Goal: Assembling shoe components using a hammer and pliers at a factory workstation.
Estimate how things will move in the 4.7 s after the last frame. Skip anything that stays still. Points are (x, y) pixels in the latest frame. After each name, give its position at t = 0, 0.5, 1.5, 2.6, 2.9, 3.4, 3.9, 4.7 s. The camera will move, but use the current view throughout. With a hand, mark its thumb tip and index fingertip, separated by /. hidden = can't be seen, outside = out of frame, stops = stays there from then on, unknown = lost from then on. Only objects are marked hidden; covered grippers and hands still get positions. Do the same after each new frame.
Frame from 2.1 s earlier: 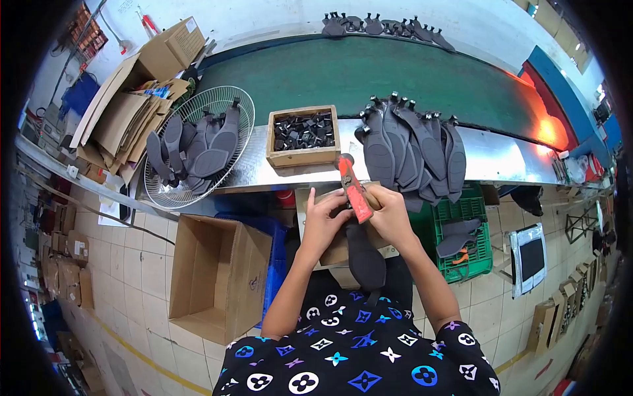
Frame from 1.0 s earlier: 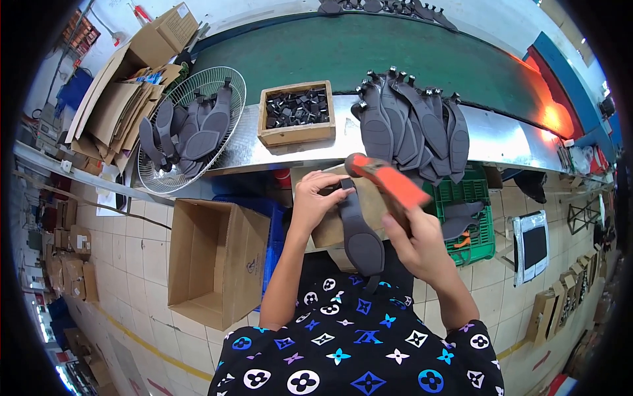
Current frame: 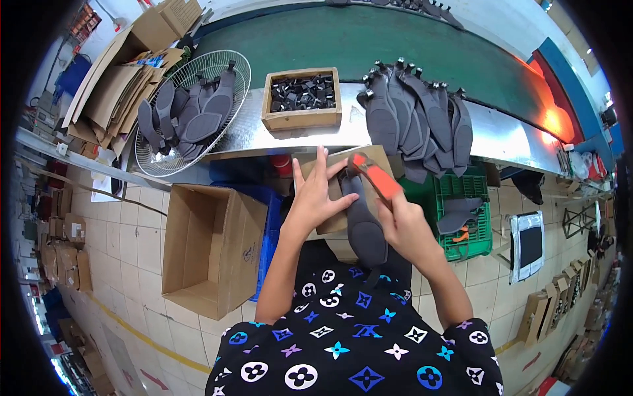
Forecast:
red-headed hammer with wooden handle: (376, 180) (393, 181) (361, 210) (361, 210) (361, 210) (361, 210) (361, 210) (356, 211)
dark gray heeled shoe sole: (363, 226) (363, 228) (361, 343) (379, 330) (377, 323) (375, 311) (389, 320) (377, 295)
left hand: (357, 198)/(322, 144) (348, 189)/(349, 168) (394, 331)/(393, 351) (393, 294)/(403, 303) (388, 291)/(397, 297) (391, 277)/(406, 298) (394, 289)/(408, 310) (384, 259)/(392, 268)
right hand: (378, 211)/(380, 187) (395, 207)/(401, 195) (411, 327)/(402, 307) (419, 273)/(399, 262) (406, 271)/(390, 263) (412, 255)/(373, 269) (421, 259)/(377, 278) (372, 232)/(380, 208)

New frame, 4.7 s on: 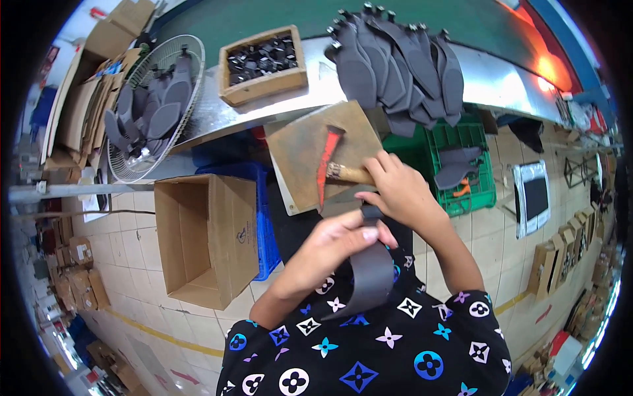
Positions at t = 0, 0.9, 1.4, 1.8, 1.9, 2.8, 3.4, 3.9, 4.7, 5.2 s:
red-headed hammer with wooden handle: (341, 172) (607, 204) (366, 134) (367, 153) (407, 127) (335, 180) stops
dark gray heeled shoe sole: (369, 272) (357, 177) (363, 181) (363, 181) (361, 183) (368, 313) (381, 329) (374, 280) (373, 332) (399, 349)
left hand: (373, 230)/(384, 238) (336, 151)/(324, 121) (340, 154)/(328, 121) (340, 159)/(329, 121) (339, 156)/(332, 125) (367, 278)/(378, 278) (391, 299)/(393, 294) (353, 296)/(381, 284) (414, 286)/(420, 294) (420, 309)/(427, 318)
right hand: (362, 194)/(368, 166) (494, 235)/(499, 195) (379, 182)/(383, 175) (375, 187)/(381, 182) (411, 181)/(415, 175) (382, 250)/(363, 245) (414, 294)/(385, 263) (382, 305)/(382, 277) (417, 308)/(409, 271) (435, 288)/(424, 275)

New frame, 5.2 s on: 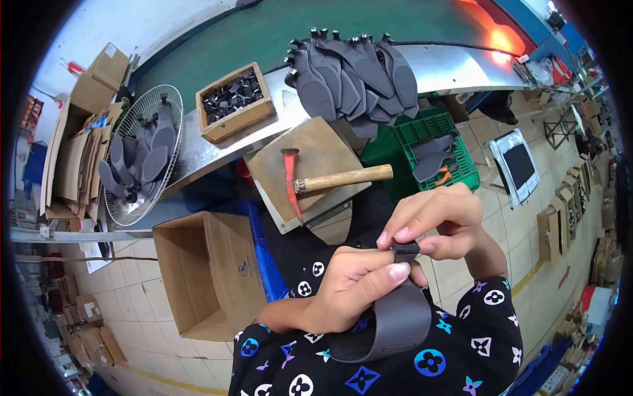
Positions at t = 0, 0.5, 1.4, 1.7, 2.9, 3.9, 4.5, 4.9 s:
red-headed hammer with wooden handle: (312, 184) (312, 184) (312, 184) (312, 184) (367, 183) (430, 173) (436, 176) (429, 169)
dark gray heeled shoe sole: (398, 317) (371, 298) (195, 154) hidden hidden hidden hidden hidden
dark gray heeled shoe sole: hidden hidden hidden hidden (266, 197) (302, 200) (309, 160) (309, 160)
left hand: (404, 268)/(420, 283) (377, 247)/(402, 271) (133, 185)/(147, 172) (124, 210)/(119, 208) (218, 175)/(250, 136) (276, 174)/(315, 142) (268, 131)/(254, 119) (233, 99)/(229, 103)
right hand: (415, 247)/(399, 236) (392, 232)/(379, 219) (389, 148)/(378, 146) (380, 106)/(383, 100) (371, 195)/(380, 178) (419, 174)/(418, 191) (424, 175)/(424, 190) (412, 167)/(412, 184)

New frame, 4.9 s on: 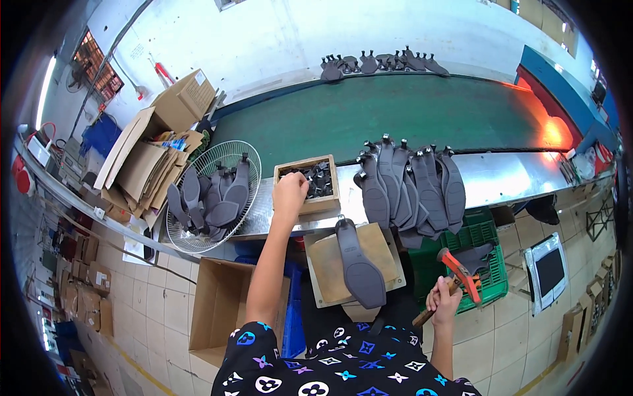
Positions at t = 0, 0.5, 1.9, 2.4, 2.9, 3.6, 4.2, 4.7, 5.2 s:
red-headed hammer with wooden handle: (457, 280) (423, 240) (419, 259) (387, 220) (375, 219) (367, 243) (381, 236) (372, 241) (429, 246)
dark gray heeled shoe sole: (358, 267) (358, 267) (358, 267) (361, 266) (369, 283) (371, 290) stops
small black heel tip: hidden (346, 251) (377, 283) (343, 219) (357, 234) (359, 238) stops
left hand: (306, 182)/(302, 183) (344, 254)/(342, 251) (361, 297)/(365, 288) (344, 222)/(331, 210) (361, 245)/(357, 235) (362, 248)/(360, 236) (360, 249)/(361, 239) (359, 249)/(360, 239) (365, 262)/(352, 227)
right hand: (442, 278)/(439, 291) (385, 255)/(382, 247) (383, 279)/(382, 272) (367, 237)/(368, 228) (365, 233)/(366, 227) (368, 248)/(368, 236) (379, 259)/(378, 250) (374, 259)/(379, 247) (404, 272)/(404, 248)

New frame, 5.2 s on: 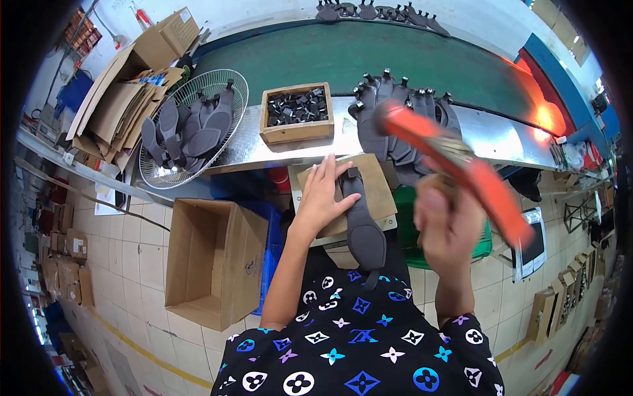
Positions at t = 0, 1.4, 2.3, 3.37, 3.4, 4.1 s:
red-headed hammer with wooden handle: (450, 168) (359, 212) stops
dark gray heeled shoe sole: (363, 228) (356, 313) (353, 356) (375, 296) (376, 296) (391, 303)
small black heel tip: (352, 173) (384, 274) (418, 346) (392, 268) (391, 268) (398, 280)
left hand: (357, 197)/(345, 158) (378, 286)/(390, 298) (390, 355)/(393, 354) (390, 285)/(403, 306) (389, 284)/(402, 305) (394, 302)/(404, 316)
right hand: (427, 191)/(423, 167) (393, 281)/(370, 257) (416, 350)/(415, 326) (417, 257)/(373, 271) (416, 257)/(372, 272) (426, 267)/(384, 285)

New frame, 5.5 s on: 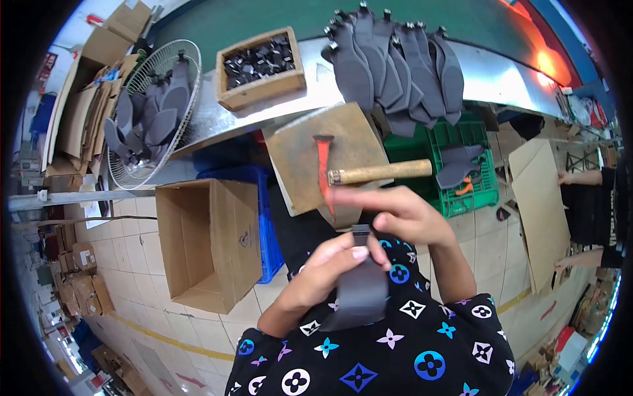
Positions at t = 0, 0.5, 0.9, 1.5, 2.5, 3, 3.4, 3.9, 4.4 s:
red-headed hammer with wooden handle: (345, 176) (408, 110) (382, 140) hidden (338, 129) (330, 179) stops
dark gray heeled shoe sole: (360, 289) (336, 202) (358, 176) (362, 177) (369, 295) (382, 331) (382, 327) (393, 324) (393, 324)
small black heel tip: (361, 230) (280, 149) (324, 121) (328, 117) (371, 237) (387, 267) (392, 264) (396, 263) (397, 264)
left hand: (363, 248)/(381, 260) (299, 158)/(296, 131) (326, 139)/(313, 122) (338, 148)/(320, 115) (371, 260)/(362, 254) (387, 292)/(375, 296) (389, 292)/(409, 295) (399, 286)/(414, 299) (399, 287)/(412, 305)
right hand: (370, 232)/(342, 197) (415, 153)/(413, 150) (398, 188)/(400, 162) (536, 224)/(528, 169) (372, 155)/(374, 125) (399, 240)/(363, 244) (417, 254)/(364, 269) (432, 241)/(378, 275) (420, 257)/(366, 270)

